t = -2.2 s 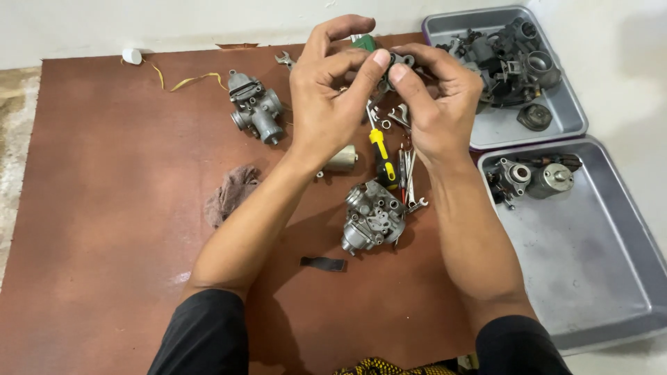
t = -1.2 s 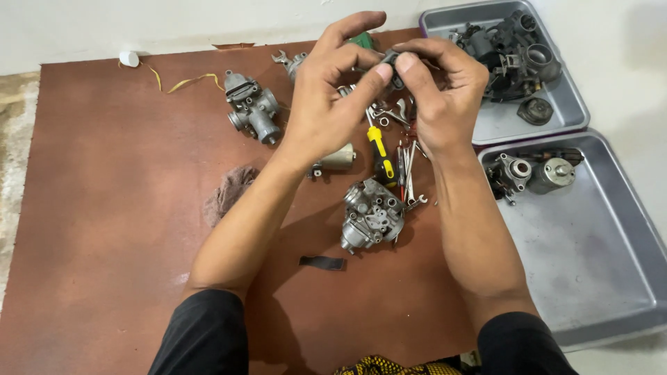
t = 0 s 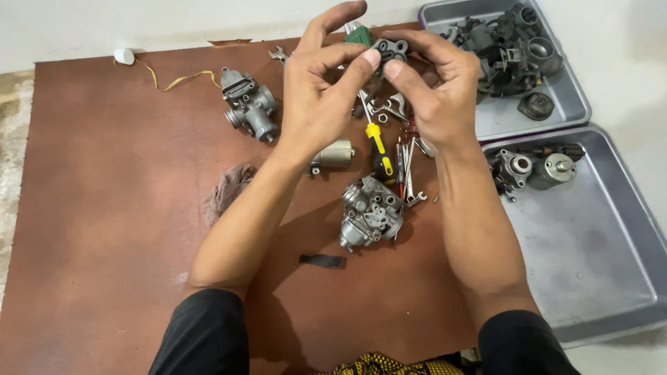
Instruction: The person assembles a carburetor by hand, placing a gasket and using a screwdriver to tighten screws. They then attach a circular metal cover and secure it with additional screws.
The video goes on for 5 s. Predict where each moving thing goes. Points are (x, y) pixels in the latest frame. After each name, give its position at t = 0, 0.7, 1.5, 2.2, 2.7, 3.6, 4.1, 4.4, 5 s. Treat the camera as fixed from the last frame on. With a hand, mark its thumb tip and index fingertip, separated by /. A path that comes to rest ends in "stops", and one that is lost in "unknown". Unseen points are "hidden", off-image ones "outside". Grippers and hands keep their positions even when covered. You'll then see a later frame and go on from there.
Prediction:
small metal cover with black gasket: (389, 53) (419, 88) (423, 166) (419, 168) (417, 182) (411, 161) stops
left hand: (371, 61)/(380, 60) (398, 82)/(405, 86) (400, 169)/(399, 165) (397, 165)/(390, 162) (399, 183)/(393, 184) (394, 164)/(390, 170) (393, 160)/(388, 168) (391, 159)/(389, 166) (391, 162)/(395, 166)
right hand: (389, 70)/(383, 35) (434, 101)/(428, 81) (435, 166)/(431, 149) (437, 178)/(433, 154) (427, 203)/(429, 166) (431, 220)/(408, 204) (410, 220)/(408, 220) (399, 223)/(382, 202) (396, 224)/(374, 211)

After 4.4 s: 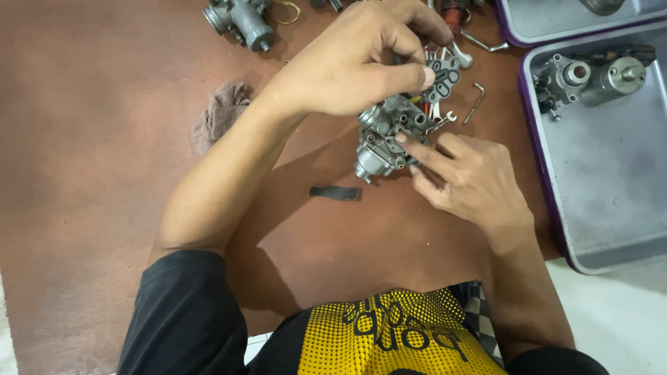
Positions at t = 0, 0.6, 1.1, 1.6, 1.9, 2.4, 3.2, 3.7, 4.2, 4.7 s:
small metal cover with black gasket: (443, 77) (443, 83) (443, 87) (449, 96) (447, 98) (444, 119) (438, 141) (426, 147) (422, 146) (418, 145)
left hand: (423, 78)/(418, 89) (423, 83)/(426, 88) (422, 88)/(422, 93) (428, 97)/(431, 103) (429, 97)/(431, 101) (366, 164)/(410, 94) (356, 159)/(403, 105) (356, 158)/(402, 102) (357, 158)/(398, 104) (355, 158)/(395, 104)
right hand: (420, 158)/(402, 134) (417, 160)/(392, 145) (416, 157)/(399, 145) (444, 127)/(476, 107) (437, 126)/(471, 90) (442, 140)/(476, 110) (442, 160)/(467, 135) (431, 166)/(450, 143) (427, 162)/(442, 142) (426, 157)/(438, 142)

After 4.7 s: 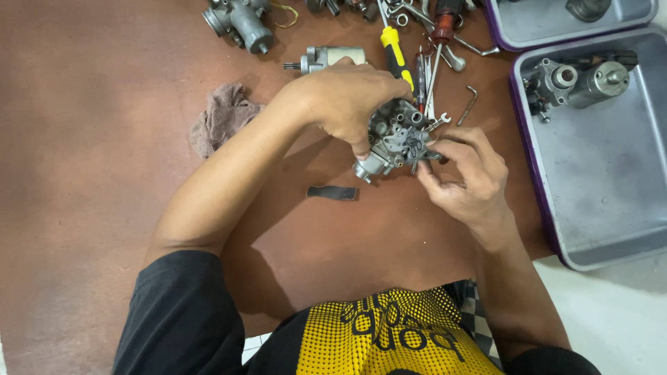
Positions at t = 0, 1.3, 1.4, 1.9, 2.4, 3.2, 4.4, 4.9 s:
small metal cover with black gasket: (415, 146) (402, 145) (402, 146) (399, 140) (399, 140) (397, 139) (401, 139) (413, 144)
right hand: (422, 158)/(435, 143) (413, 156)/(403, 133) (412, 154)/(403, 132) (413, 151)/(410, 129) (414, 147)/(412, 137) (415, 146)/(408, 139) (416, 140)/(415, 138) (433, 147)/(436, 138)

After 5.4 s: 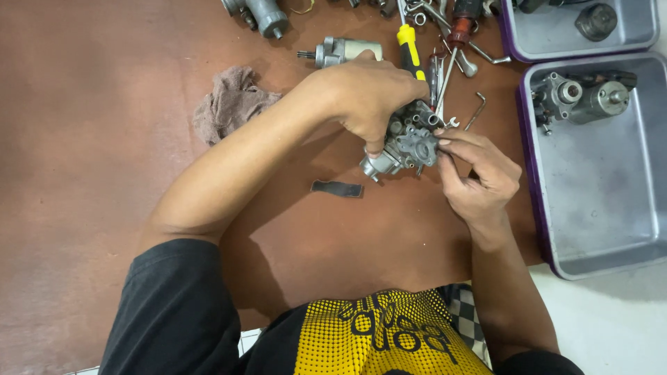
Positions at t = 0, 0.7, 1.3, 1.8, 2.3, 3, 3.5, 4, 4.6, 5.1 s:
right hand: (439, 152)/(444, 145) (436, 148)/(443, 142) (428, 144)/(436, 142) (437, 144)/(443, 141) (439, 143)/(437, 140) (433, 143)/(432, 139) (453, 146)/(454, 130) (410, 159)/(433, 139) (428, 161)/(437, 155) (448, 170)/(444, 157)

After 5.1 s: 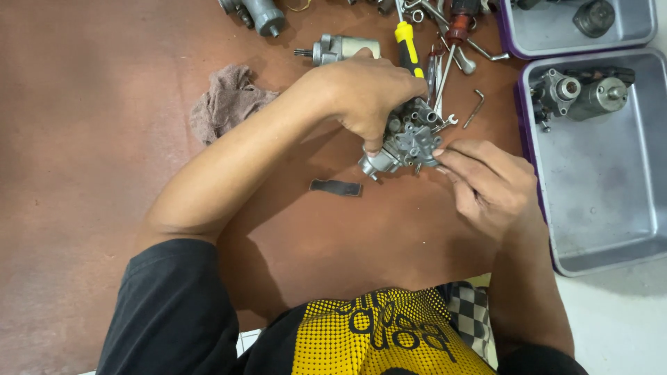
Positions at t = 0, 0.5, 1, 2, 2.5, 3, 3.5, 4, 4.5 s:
small metal cover with black gasket: (421, 145) (419, 144) (417, 142) (418, 142) (416, 141) (418, 142) (418, 143) (410, 145) (400, 143)
left hand: (362, 150)/(395, 112) (363, 149)/(395, 114) (363, 149)/(397, 111) (362, 151)/(395, 112) (389, 167)/(396, 111) (397, 154)/(392, 117) (396, 154)/(394, 116) (382, 155)/(395, 112) (373, 160)/(391, 112)
right hand: (445, 166)/(441, 153) (456, 165)/(437, 150) (456, 157)/(434, 145) (429, 159)/(436, 129) (426, 156)/(430, 136) (453, 140)/(460, 108) (433, 149)/(438, 118) (469, 138)/(472, 121) (579, 87)/(585, 73)

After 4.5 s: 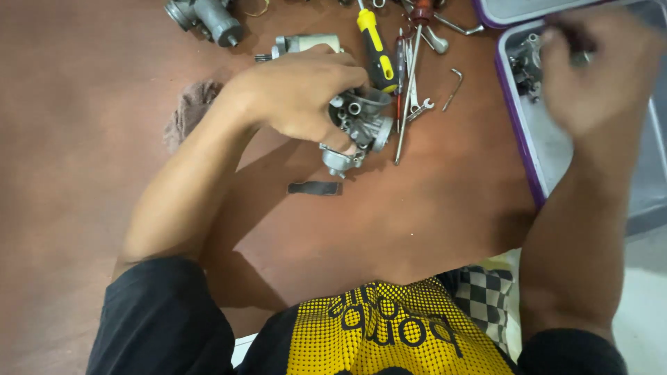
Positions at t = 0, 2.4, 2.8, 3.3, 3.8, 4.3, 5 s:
small metal cover with black gasket: (366, 129) (375, 119) (372, 117) stops
long red-handled screwdriver: (420, 27) (420, 27) (420, 27) (420, 27) (420, 27) (420, 27) (451, 26)
small metal screw: hidden hidden (411, 112) (378, 137) (371, 135) hidden hidden
left hand: (339, 151)/(353, 99) (354, 138)/(340, 87) stops

